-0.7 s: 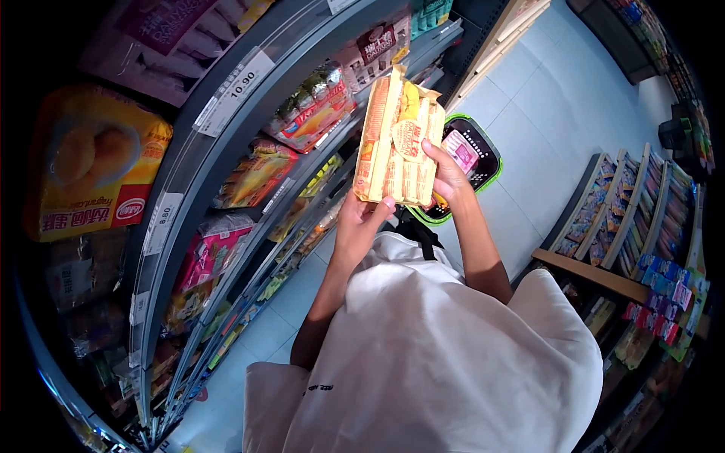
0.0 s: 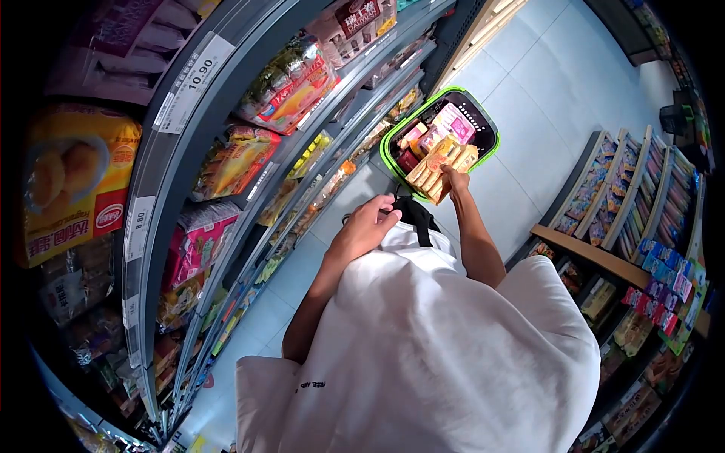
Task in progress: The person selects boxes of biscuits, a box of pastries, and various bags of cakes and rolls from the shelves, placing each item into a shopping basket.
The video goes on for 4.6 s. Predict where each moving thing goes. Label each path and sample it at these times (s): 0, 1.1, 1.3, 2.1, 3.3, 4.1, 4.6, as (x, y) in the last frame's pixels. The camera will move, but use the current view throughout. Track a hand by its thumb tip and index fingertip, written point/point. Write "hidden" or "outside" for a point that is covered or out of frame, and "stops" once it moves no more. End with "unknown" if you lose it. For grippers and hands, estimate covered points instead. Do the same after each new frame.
yellow-orange bag of cake rolls: (441, 169) (412, 140) stops
teal bag of Swiss rolls: hidden hidden hidden hidden hidden (272, 127) (299, 141)
left hand: (398, 214)/(391, 201) (396, 216)/(385, 200) (394, 216)/(385, 201) (387, 218)/(377, 203) (374, 224)/(364, 207) (314, 224)/(327, 181) (319, 216)/(305, 178)
right hand: (444, 166)/(448, 164) (465, 53)/(466, 47) outside unknown

